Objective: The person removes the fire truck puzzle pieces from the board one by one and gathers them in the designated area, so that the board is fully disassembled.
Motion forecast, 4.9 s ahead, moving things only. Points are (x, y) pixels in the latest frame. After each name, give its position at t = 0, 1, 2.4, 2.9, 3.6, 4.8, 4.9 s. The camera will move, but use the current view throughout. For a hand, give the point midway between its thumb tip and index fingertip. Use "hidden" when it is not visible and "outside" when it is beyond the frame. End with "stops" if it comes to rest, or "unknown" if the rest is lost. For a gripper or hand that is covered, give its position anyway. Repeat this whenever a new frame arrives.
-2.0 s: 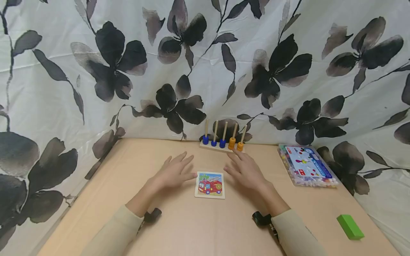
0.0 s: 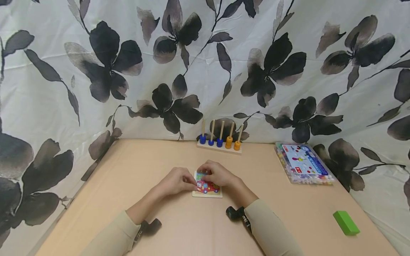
green and light blue corner puzzle piece: (200, 176) (200, 176) (201, 174) (201, 174) (208, 172) (232, 166) (232, 167)
right hand: (198, 176) (197, 177) (197, 175) (199, 173) (206, 169) (231, 164) (232, 164)

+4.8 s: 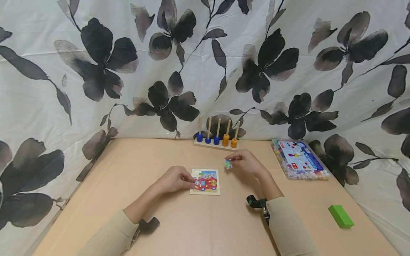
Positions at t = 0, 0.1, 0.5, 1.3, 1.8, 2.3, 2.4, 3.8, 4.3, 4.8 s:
right hand: (227, 161) (229, 162) (230, 164) (229, 166) (228, 166) (228, 167) (228, 167) (221, 160) (211, 163) (204, 166)

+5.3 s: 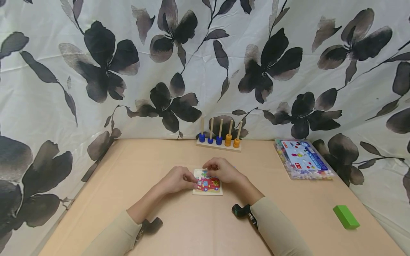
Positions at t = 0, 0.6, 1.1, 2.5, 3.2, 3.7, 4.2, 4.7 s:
blue and green edge puzzle piece: (207, 174) (207, 173) (207, 173) (207, 172) (207, 173) (208, 172) (208, 171) (215, 168)
right hand: (204, 171) (201, 175) (201, 176) (202, 175) (203, 175) (204, 173) (206, 171) (213, 167)

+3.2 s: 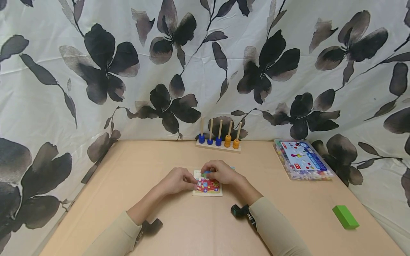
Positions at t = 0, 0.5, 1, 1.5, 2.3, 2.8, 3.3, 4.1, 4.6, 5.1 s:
blue and green edge puzzle piece: (207, 174) (208, 173) (208, 172) (215, 169) (229, 163) (234, 165) (239, 167) (243, 168) stops
right hand: (202, 175) (203, 174) (206, 172) (213, 168) (228, 162) (233, 163) (239, 164) (242, 166) stops

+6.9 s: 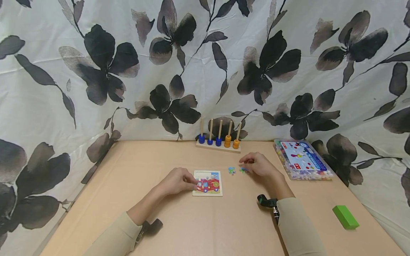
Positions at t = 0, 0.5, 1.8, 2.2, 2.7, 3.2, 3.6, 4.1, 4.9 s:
right hand: (241, 165) (233, 161) (215, 171) (213, 176) (211, 178) (211, 179) (211, 179) (211, 178) (212, 175)

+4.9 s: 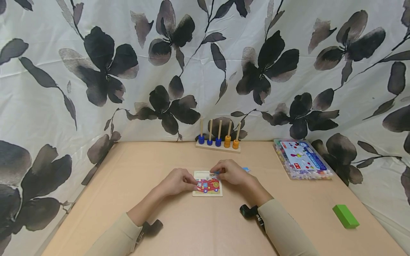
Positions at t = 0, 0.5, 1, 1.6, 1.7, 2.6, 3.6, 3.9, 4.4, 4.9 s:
blue corner puzzle piece with red tab: (216, 174) (216, 173) (218, 172) (226, 168) (227, 167) (240, 164) (252, 163) (254, 165) (257, 168) (257, 168)
right hand: (212, 175) (213, 174) (217, 170) (225, 165) (226, 164) (238, 160) (253, 161) (254, 162) (258, 164) (257, 166)

